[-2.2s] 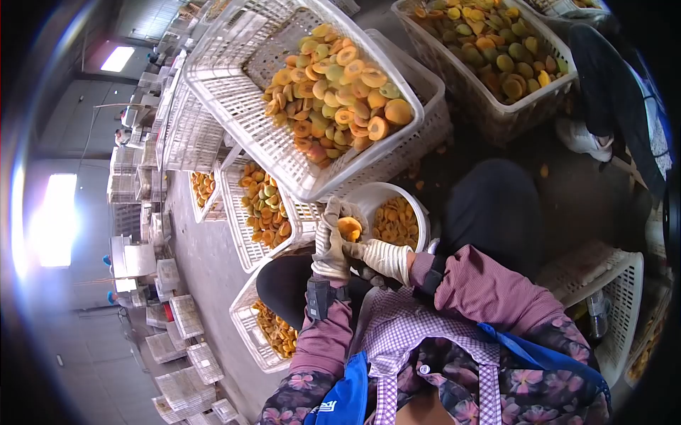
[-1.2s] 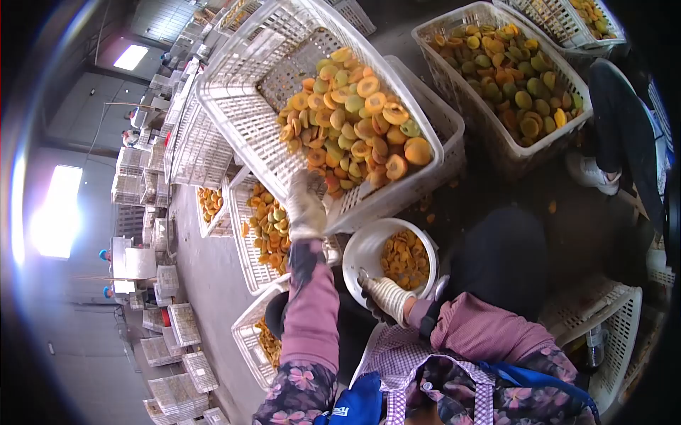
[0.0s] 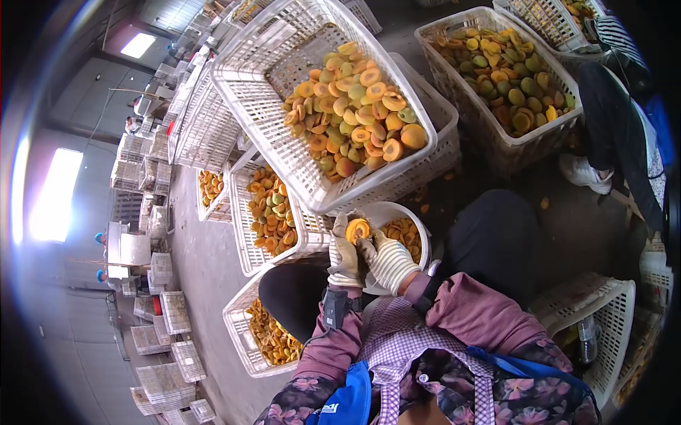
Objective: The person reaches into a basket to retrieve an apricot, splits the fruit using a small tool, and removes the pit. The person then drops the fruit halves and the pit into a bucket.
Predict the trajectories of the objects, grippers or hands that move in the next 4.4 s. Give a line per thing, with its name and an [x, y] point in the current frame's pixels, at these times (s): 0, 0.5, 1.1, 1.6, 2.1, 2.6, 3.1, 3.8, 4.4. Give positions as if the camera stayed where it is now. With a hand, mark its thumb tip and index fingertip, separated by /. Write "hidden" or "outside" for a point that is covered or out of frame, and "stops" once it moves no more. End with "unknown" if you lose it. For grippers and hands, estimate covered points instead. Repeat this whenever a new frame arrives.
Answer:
small metal pitting tool: [361, 238] [363, 239] [353, 258] [364, 255] [365, 213] [371, 238] [362, 234] stops
apricot half: [358, 231] [362, 230] [354, 248] hidden hidden hidden hidden hidden hidden
apricot half: hidden hidden hidden hidden [348, 197] [361, 228] hidden hidden hidden
left hand: [339, 219]/[354, 213] [347, 220]/[363, 223] [343, 237]/[358, 229] [338, 167]/[338, 157] [333, 193]/[347, 187] [362, 224]/[363, 220] [334, 172]/[334, 167] [355, 173]/[343, 160] [344, 217]/[355, 206]
right hand: [362, 243]/[368, 233] [360, 247]/[360, 253] [348, 263]/[352, 281] [365, 257]/[371, 256] [362, 225]/[369, 222] [361, 246]/[367, 241] [361, 234]/[359, 256] [362, 234]/[361, 249] [357, 236]/[369, 229]

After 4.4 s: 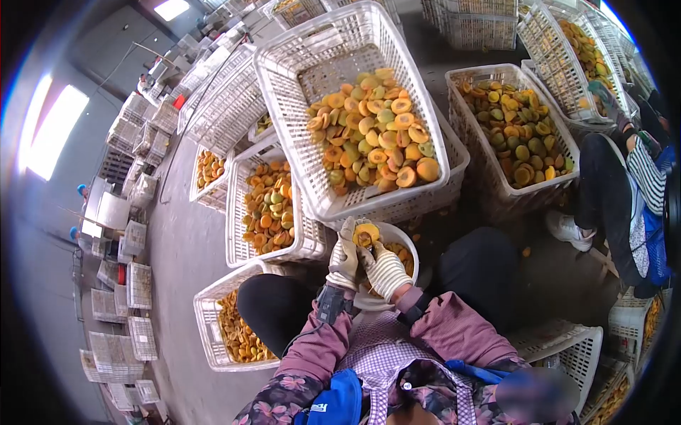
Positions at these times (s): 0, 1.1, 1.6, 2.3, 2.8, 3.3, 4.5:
small metal pitting tool: [366, 243] [360, 265] [365, 252] [372, 233] [376, 244] [369, 251] [366, 255]
apricot half: [366, 234] [360, 253] hidden hidden hidden hidden hidden
large apricot half: [428, 169] [428, 169] [426, 169] [368, 227] [369, 235] [363, 240] [365, 243]
left hand: [351, 229]/[362, 220] [351, 237]/[359, 239] [410, 176]/[412, 161] [357, 217]/[371, 217] [359, 234]/[363, 225] [353, 230]/[355, 225] [364, 229]/[370, 233]
right hand: [364, 248]/[372, 244] [353, 270]/[352, 278] [381, 241]/[379, 261] [373, 241]/[374, 236] [369, 252]/[376, 245] [361, 260]/[363, 261] [361, 261]/[360, 263]

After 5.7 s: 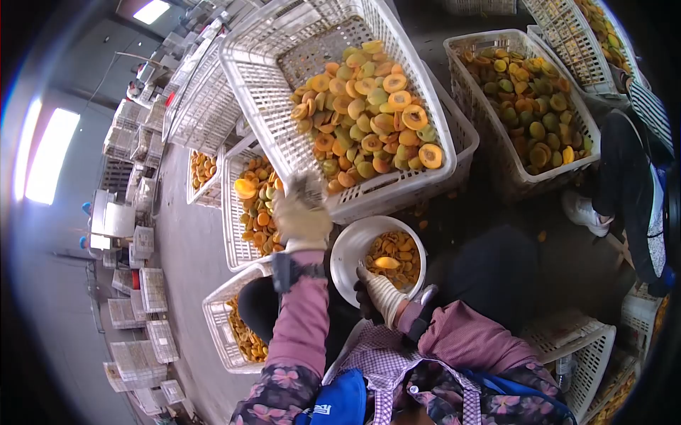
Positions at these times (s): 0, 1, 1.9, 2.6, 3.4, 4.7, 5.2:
small metal pitting tool: [360, 267] [363, 260] [354, 288] [362, 236] [379, 236] [367, 264] [360, 275]
apricot half: hidden [361, 250] [299, 230] hidden hidden hidden hidden
left hand: [288, 194]/[299, 179] [343, 237]/[351, 232] [328, 236]/[325, 225] [358, 232]/[358, 216] [345, 162]/[353, 150] [344, 244]/[356, 244] [333, 237]/[345, 236]
right hand: [359, 266]/[356, 287] [360, 263]/[362, 273] [350, 288]/[355, 308] [358, 247]/[358, 247] [375, 243]/[369, 252] [357, 280]/[356, 267] [354, 277]/[356, 297]

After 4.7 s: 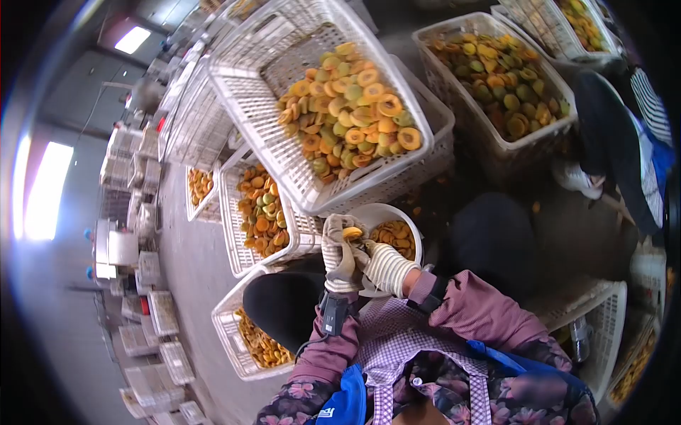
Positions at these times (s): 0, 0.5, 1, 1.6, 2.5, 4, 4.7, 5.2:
small metal pitting tool: [361, 244] [353, 253] [361, 229] [360, 230] [351, 265] [383, 222] [374, 211] [357, 230]
apricot half: hidden hidden hidden [352, 220] [352, 252] [343, 248] hidden hidden
left hand: [335, 225]/[346, 224] [325, 220]/[336, 220] [368, 163]/[367, 150] [338, 212]/[352, 206] [343, 242]/[356, 240] [328, 244]/[333, 231] [354, 161]/[350, 149] [336, 219]/[357, 213]
right hand: [352, 259]/[350, 249] [348, 255]/[352, 276] [357, 230]/[356, 251] [359, 232]/[363, 225] [344, 269]/[347, 284] [377, 225]/[375, 233] [367, 215]/[364, 227] [356, 243]/[362, 235]

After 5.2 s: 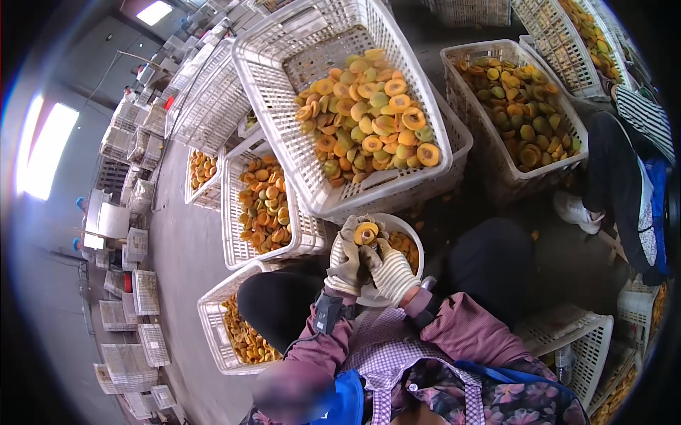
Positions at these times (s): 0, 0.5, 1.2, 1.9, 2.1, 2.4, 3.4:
small metal pitting tool: [367, 239] [368, 246] [371, 253] [370, 250] [372, 241] [365, 239] [375, 242]
left hand: [350, 226]/[371, 223] [343, 219]/[365, 224] [350, 225]/[368, 233] [299, 177]/[310, 165] [351, 153]/[345, 145] [376, 151]/[371, 143] [360, 224]/[367, 219]
right hand: [366, 252]/[370, 245] [366, 254]/[365, 252] [368, 255]/[360, 260] [368, 254]/[364, 271] [368, 246]/[365, 263] [362, 243]/[360, 259] [371, 249]/[378, 242]

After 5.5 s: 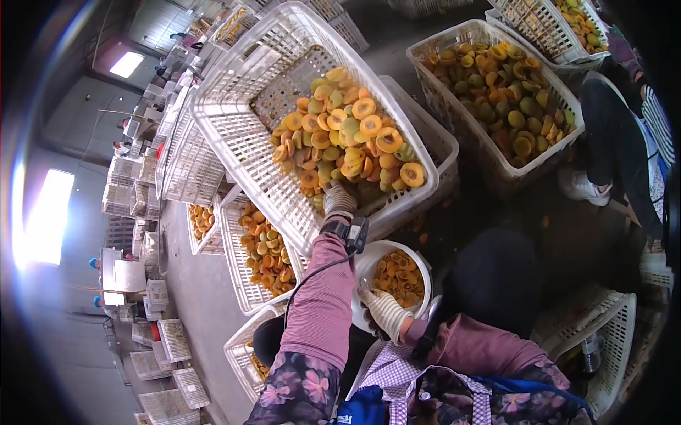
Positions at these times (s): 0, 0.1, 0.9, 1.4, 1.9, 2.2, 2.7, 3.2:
small metal pitting tool: [362, 285] [363, 281] [389, 252] [392, 247] [372, 273] [366, 278] [357, 310] [368, 280]
apricot half: hidden hidden hidden [361, 213] [365, 265] [364, 271] [356, 301] hidden
left hand: [349, 194]/[335, 180] [348, 195]/[338, 183] [340, 195]/[346, 189] [350, 213]/[351, 200] [359, 270]/[365, 254] [350, 269]/[364, 261] [343, 275]/[361, 291] [353, 171]/[352, 155]
right hand: [361, 286]/[363, 305] [361, 284]/[362, 304] [387, 264]/[381, 270] [385, 256]/[379, 269] [366, 282]/[376, 275] [365, 286]/[362, 289] [356, 313]/[363, 321] [365, 283]/[365, 301]

